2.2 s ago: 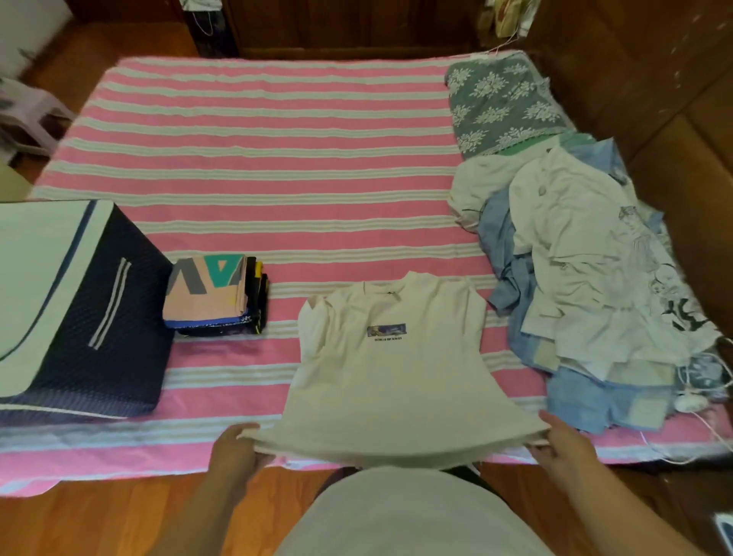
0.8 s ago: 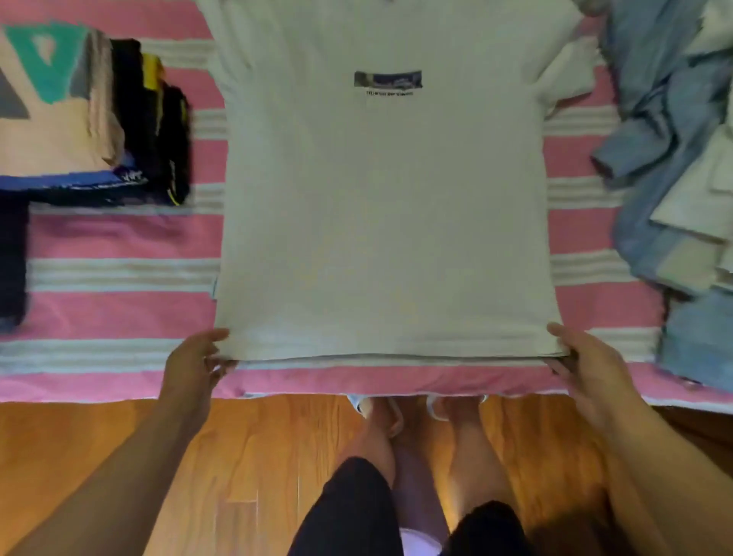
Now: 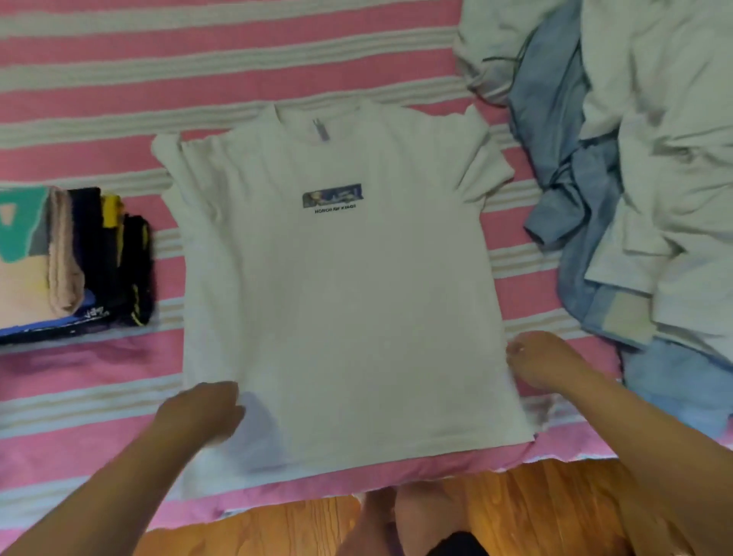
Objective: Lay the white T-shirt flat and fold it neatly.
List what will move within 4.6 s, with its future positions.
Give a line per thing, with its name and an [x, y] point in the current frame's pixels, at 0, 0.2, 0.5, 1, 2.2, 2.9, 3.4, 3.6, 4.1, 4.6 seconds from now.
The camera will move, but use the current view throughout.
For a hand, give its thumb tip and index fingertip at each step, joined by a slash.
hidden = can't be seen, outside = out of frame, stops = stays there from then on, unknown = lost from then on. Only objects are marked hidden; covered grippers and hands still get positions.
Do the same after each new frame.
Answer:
white T-shirt with small chest logo: [344, 292] [344, 292] [337, 270] [342, 260] [333, 267] [340, 265] [331, 282] [339, 279] [350, 280] [312, 299]
left hand: [242, 400]/[236, 397] [343, 253]/[340, 238] [391, 204]/[382, 173] [393, 204]/[380, 176] [363, 170]/[353, 177] [364, 161]/[357, 167] [357, 176]/[337, 200] [371, 183]/[352, 195] [378, 189]/[373, 200] [285, 78]/[300, 92]
right hand: [515, 353]/[514, 367] [509, 224]/[505, 225] [466, 153]/[481, 159] [509, 143]/[506, 147] [427, 229]/[418, 205] [389, 226]/[391, 229] [454, 235]/[457, 228] [482, 283]/[497, 287] [495, 338]/[512, 332] [418, 454]/[422, 460]

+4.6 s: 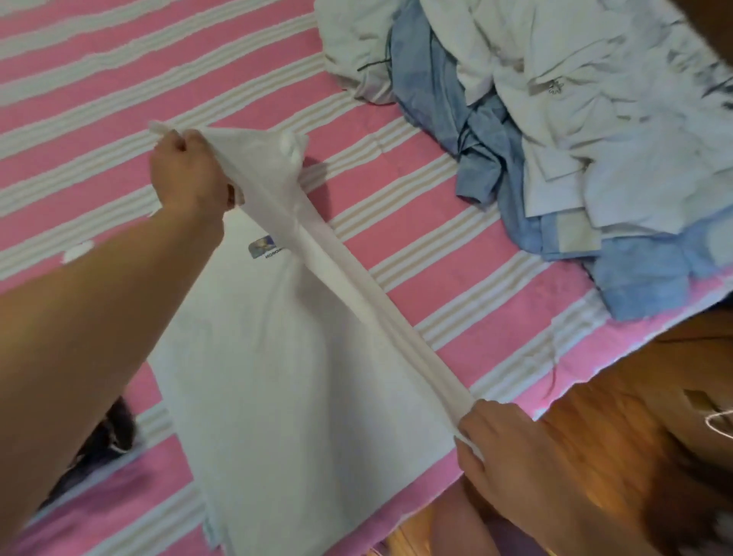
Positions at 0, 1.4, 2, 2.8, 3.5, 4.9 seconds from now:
white T-shirt with small chest logo: [298, 338] [273, 309] [278, 312] [279, 343] [275, 361] [287, 335]
left hand: [183, 138]/[204, 145] [156, 280]/[169, 263] [187, 280]/[174, 270] [327, 415]/[324, 430] [373, 471]/[383, 482] [290, 297]/[240, 283]
right hand: [464, 436]/[470, 440] [252, 167]/[266, 167] [232, 189]/[232, 182] [208, 299]/[202, 268] [421, 370]/[426, 362] [304, 196]/[297, 188]

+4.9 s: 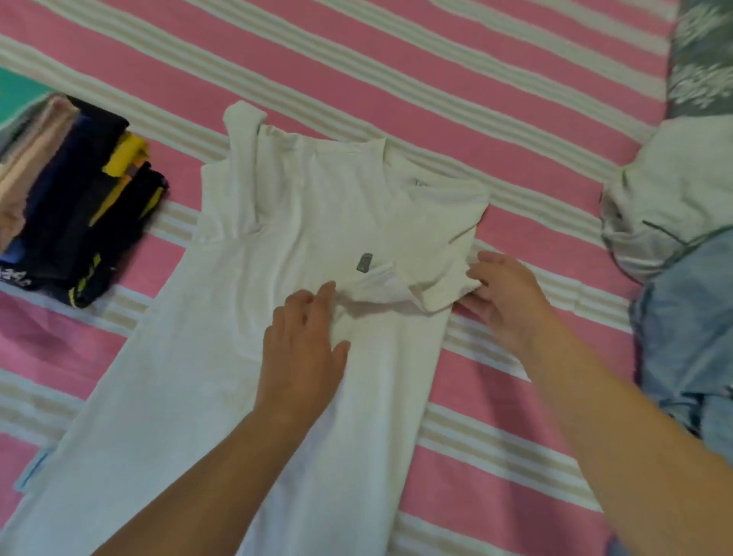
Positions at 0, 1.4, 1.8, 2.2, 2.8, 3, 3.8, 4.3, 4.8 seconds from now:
white T-shirt with small chest logo: [304, 373] [311, 352] [289, 343] [296, 361] [255, 394] [256, 396] [291, 371] [275, 382] [269, 397]
left hand: [347, 342]/[324, 283] [276, 259]/[265, 231] [209, 167]/[197, 170] [262, 326]/[277, 272] [66, 510]/[65, 441] [65, 512]/[65, 442] [317, 310]/[326, 308] [324, 372]/[324, 365] [70, 529]/[32, 503]
right hand: [464, 275]/[465, 259] [384, 249]/[396, 218] [371, 254]/[391, 222] [370, 236]/[372, 260] [355, 229]/[360, 248] [370, 313]/[363, 315] [425, 238]/[415, 238] [438, 271]/[422, 259] [366, 279]/[368, 278]

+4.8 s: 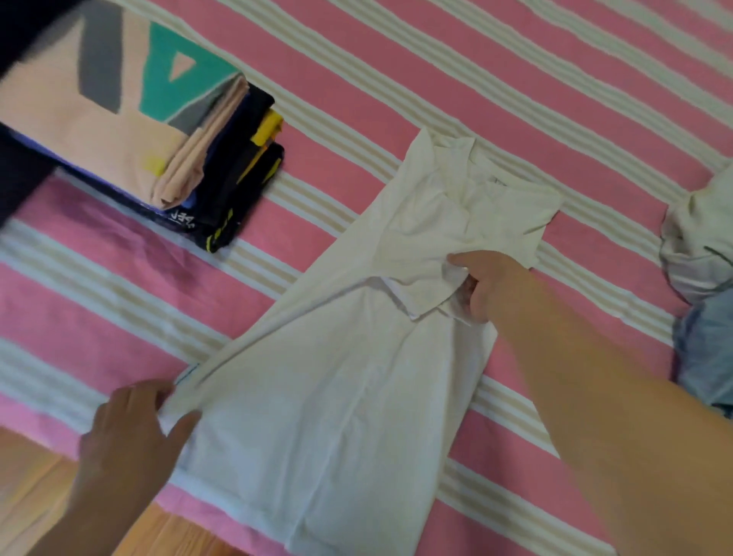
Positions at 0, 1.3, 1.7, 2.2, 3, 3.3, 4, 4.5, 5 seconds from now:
white T-shirt with small chest logo: [355, 350] [430, 345] [433, 326] [446, 313] [450, 316] [467, 314] [444, 319] [438, 315] [448, 347]
left hand: [190, 427]/[165, 402] outside [436, 329]/[437, 315] [478, 182]/[483, 171] [518, 248]/[528, 216] [495, 211]/[495, 220] [442, 279]/[445, 230] [483, 181]/[457, 164] [409, 282]/[424, 271]
right hand: [446, 263]/[450, 262] [557, 263]/[554, 252] [566, 245]/[564, 255] [583, 296]/[593, 287] [587, 301]/[577, 293] [601, 241]/[582, 244] [481, 342]/[479, 340] [525, 219]/[545, 209] [510, 344]/[518, 323]

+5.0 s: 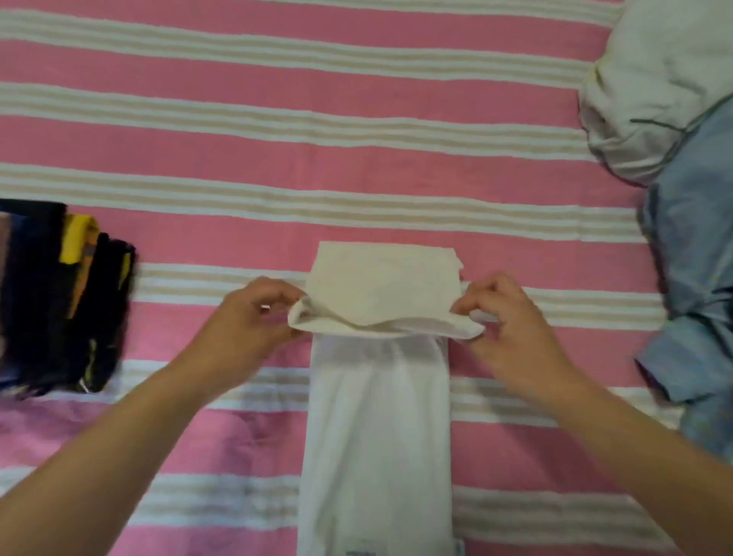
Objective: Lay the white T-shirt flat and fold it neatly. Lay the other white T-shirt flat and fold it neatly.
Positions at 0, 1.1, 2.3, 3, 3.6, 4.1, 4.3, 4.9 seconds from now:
white T-shirt with small chest logo: [380, 384] [379, 433] [378, 468] outside [381, 513] [375, 509] outside outside
left hand: [310, 329]/[315, 313] outside outside [292, 526]/[303, 507] [383, 510]/[378, 449] [313, 487]/[303, 465] [229, 529]/[248, 531] outside
right hand: [457, 338]/[446, 320] outside outside [442, 513]/[432, 483] [439, 447]/[448, 417] [423, 482]/[452, 453] outside/[339, 546] [110, 493]/[105, 476]

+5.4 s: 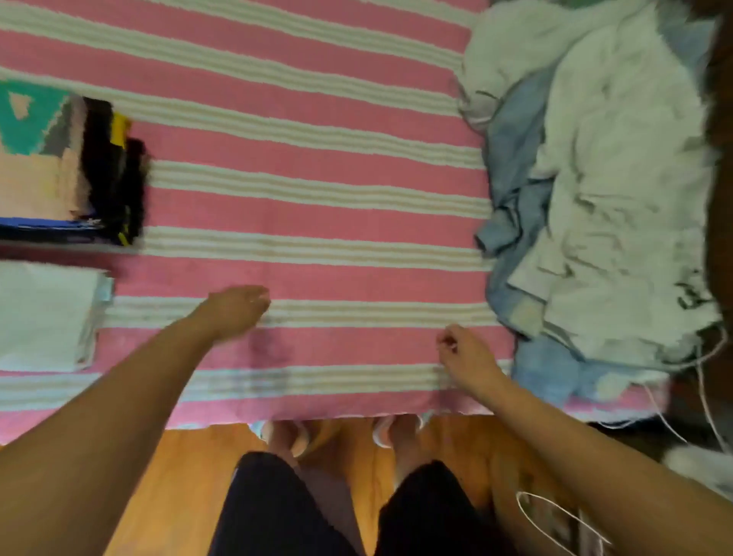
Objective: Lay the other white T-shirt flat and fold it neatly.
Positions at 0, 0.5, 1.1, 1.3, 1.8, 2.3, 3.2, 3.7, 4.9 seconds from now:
white T-shirt with black cartoon print: [636, 195] [636, 195] outside outside outside outside [660, 152] outside outside
left hand: [260, 299]/[260, 291] [569, 333]/[554, 326] outside outside unknown
right hand: [445, 349]/[433, 345] [623, 346]/[602, 315] outside outside unknown

